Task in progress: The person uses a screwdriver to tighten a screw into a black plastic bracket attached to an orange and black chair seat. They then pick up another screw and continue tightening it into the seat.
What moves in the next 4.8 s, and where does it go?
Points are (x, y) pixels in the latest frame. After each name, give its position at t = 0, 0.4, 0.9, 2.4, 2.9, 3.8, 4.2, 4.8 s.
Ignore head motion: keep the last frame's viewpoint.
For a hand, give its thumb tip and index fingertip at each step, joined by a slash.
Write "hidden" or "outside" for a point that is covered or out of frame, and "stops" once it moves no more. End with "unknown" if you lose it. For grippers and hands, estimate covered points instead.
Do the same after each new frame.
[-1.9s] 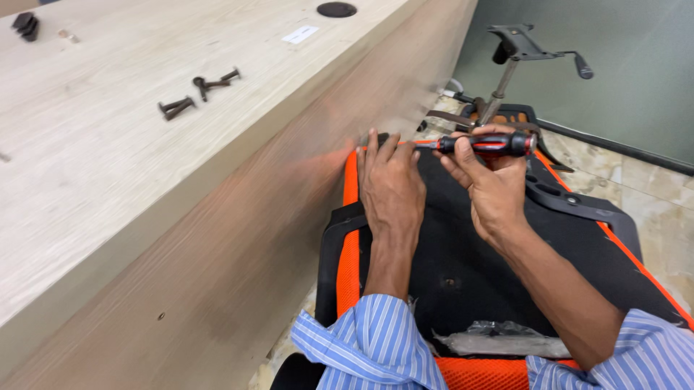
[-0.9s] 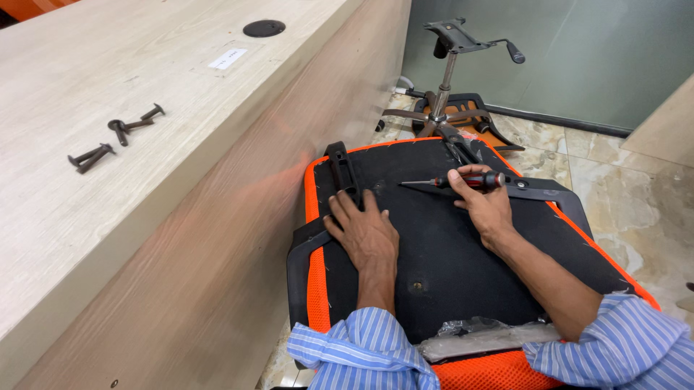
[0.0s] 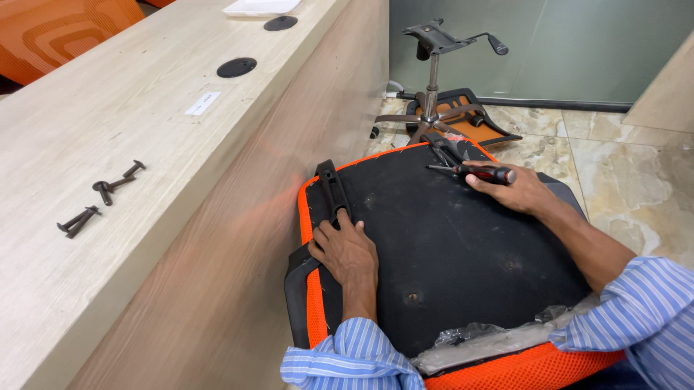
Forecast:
red and black screwdriver: (477, 172) (488, 175) (507, 171) (530, 184) (517, 189) (486, 184) (490, 188) (489, 192)
orange and black chair seat with armrests: (442, 247) (453, 250) (460, 261) (484, 260) (479, 263) (462, 260) (469, 264) (465, 266)
left hand: (360, 222)/(339, 210) (359, 229)/(342, 218) (359, 238)/(345, 221) (396, 204)/(382, 196) (392, 215)/(380, 207) (375, 228)/(358, 224) stops
right hand: (468, 183)/(469, 168) (476, 184)/(476, 170) (493, 180)/(490, 169) (515, 192)/(519, 172) (504, 200)/(508, 177) (476, 196)/(476, 173) (479, 199)/(480, 178) (479, 203)/(481, 181)

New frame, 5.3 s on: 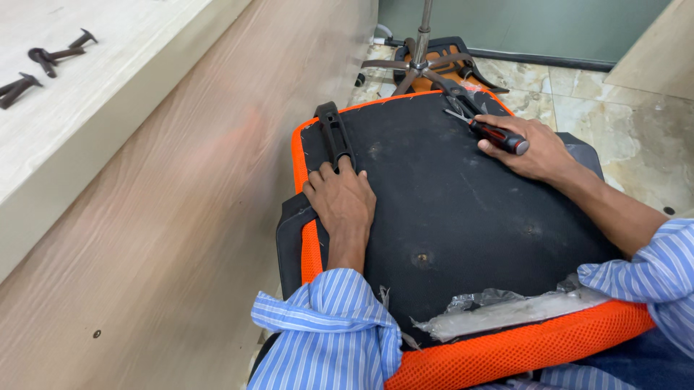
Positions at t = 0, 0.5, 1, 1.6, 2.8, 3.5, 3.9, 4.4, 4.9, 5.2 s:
red and black screwdriver: (491, 132) (499, 135) (510, 129) (514, 129) (516, 124) (504, 137) (502, 144) (519, 155) (469, 160) (439, 170)
orange and black chair seat with armrests: (450, 208) (452, 216) (446, 213) (445, 222) (441, 220) (440, 224) (438, 224) (441, 231) (443, 244) (439, 244)
left hand: (363, 174)/(343, 163) (362, 181)/(344, 166) (358, 181)/(339, 160) (354, 191)/(333, 169) (350, 182)/(332, 161) (350, 187)/(330, 165) (355, 185)/(335, 164) (356, 189)/(331, 163) (356, 194)/(317, 184) (357, 201)/(314, 189)
right hand: (479, 147)/(478, 121) (485, 152)/(485, 121) (492, 147)/(496, 112) (495, 148)/(500, 106) (496, 142)/(508, 102) (486, 155)/(493, 113) (486, 161)/(493, 125) (498, 165)/(511, 139) (466, 152)/(468, 149) (435, 169)/(428, 167)

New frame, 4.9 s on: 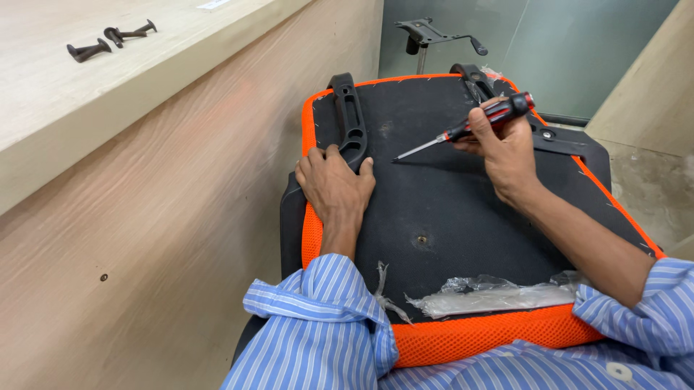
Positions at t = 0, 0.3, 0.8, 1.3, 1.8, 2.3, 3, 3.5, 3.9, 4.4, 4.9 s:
red and black screwdriver: (477, 122) (450, 134) (444, 138) (439, 162) (409, 136) (239, 51) (176, 70) (228, 54) (255, 64) (279, 72) (295, 78)
black screw: (133, 34) (133, 34) (133, 34) (133, 34) (133, 34) hidden hidden outside outside (169, 15) (177, 14)
left hand: (370, 162)/(334, 154) (372, 168)/(331, 157) (364, 167)/(327, 148) (364, 167)/(345, 149) (328, 143)/(316, 121) (66, 30)/outside (135, 35)/(114, 35) outside (173, 6)/outside (178, 26)/(178, 21) (187, 28)/(193, 28)
right hand: (475, 111)/(476, 115) (446, 129)/(439, 135) (447, 133)/(441, 132) (436, 160)/(421, 156) (422, 120)/(392, 126) (278, 44)/(238, 31) (193, 48)/(167, 65) (277, 34)/(225, 48) (296, 38)/(248, 60) (326, 43)/(264, 65) (346, 55)/(281, 73)

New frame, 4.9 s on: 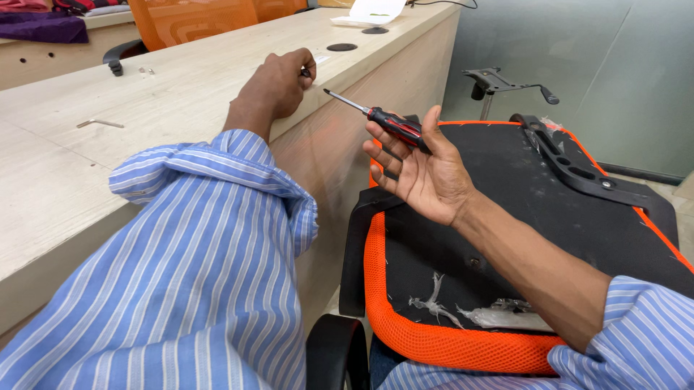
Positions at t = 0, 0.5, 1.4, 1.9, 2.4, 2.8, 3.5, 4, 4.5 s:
red and black screwdriver: (393, 124) (485, 131) (564, 180) (562, 180) (558, 183) (565, 180) (570, 172) (562, 178) (563, 183)
black screw: (304, 73) (364, 72) (456, 183) (457, 184) (456, 188) (458, 185) (455, 185) (444, 195) (444, 202)
left hand: (306, 82)/(310, 81) (366, 76)/(373, 66) (460, 188)/(464, 177) (459, 188)/(462, 177) (455, 191)/(465, 182) (462, 196)/(466, 171) (432, 214)/(429, 188) (433, 254)/(439, 227) (426, 239)/(428, 225)
right hand: (439, 109)/(380, 118) (526, 119)/(478, 124) (569, 175)/(604, 171) (563, 178)/(598, 171) (552, 187)/(590, 168) (557, 182)/(593, 169) (571, 168)/(601, 160) (571, 172)/(593, 165) (573, 174)/(590, 168)

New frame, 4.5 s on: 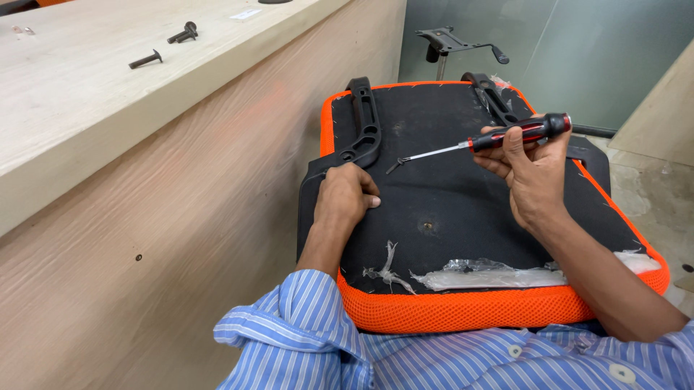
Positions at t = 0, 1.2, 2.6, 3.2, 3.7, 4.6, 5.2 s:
red and black screwdriver: (505, 136) (530, 142) (525, 144) (526, 147) (530, 145) (517, 145) (520, 144)
black screw: (395, 166) (431, 208) (430, 216) stops
left hand: (377, 204)/(379, 190) (370, 195)/(372, 183) (369, 195)/(370, 184) (370, 195)/(371, 184) (369, 194)/(371, 184) (370, 194)/(371, 184) (421, 214)/(420, 192)
right hand: (514, 126)/(530, 120) (550, 122)/(559, 103) (549, 123)/(551, 105) (549, 123)/(550, 105) (552, 122)/(554, 103) (531, 127)/(540, 105) (540, 130)/(545, 106)

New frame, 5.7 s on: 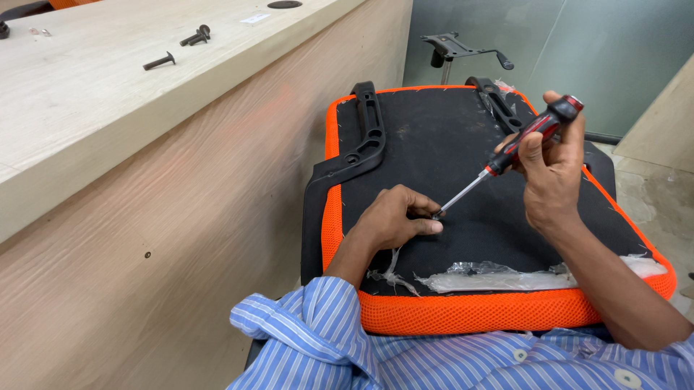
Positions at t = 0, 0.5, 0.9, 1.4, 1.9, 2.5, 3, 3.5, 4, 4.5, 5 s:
red and black screwdriver: (524, 146) (476, 129) (482, 135) (482, 136) (477, 135) (477, 137) (491, 135) (482, 133) (470, 134) (486, 135) (489, 147)
left hand: (436, 229)/(439, 213) (441, 224)/(439, 213) (441, 225)/(438, 217) (444, 217)/(441, 207) (442, 227)/(443, 215) (442, 222)/(444, 216) (441, 221)/(441, 214) (443, 229)/(443, 214) (441, 226)/(444, 219) (441, 229)/(443, 223) (445, 236)/(446, 223)
right hand: (533, 134)/(547, 102) (464, 149)/(470, 105) (458, 176)/(451, 147) (457, 177)/(454, 151) (453, 182)/(451, 151) (449, 182)/(458, 160) (489, 148)/(468, 121) (462, 161)/(468, 133) (449, 159)/(465, 134) (471, 165)/(462, 134) (460, 181)/(479, 144)

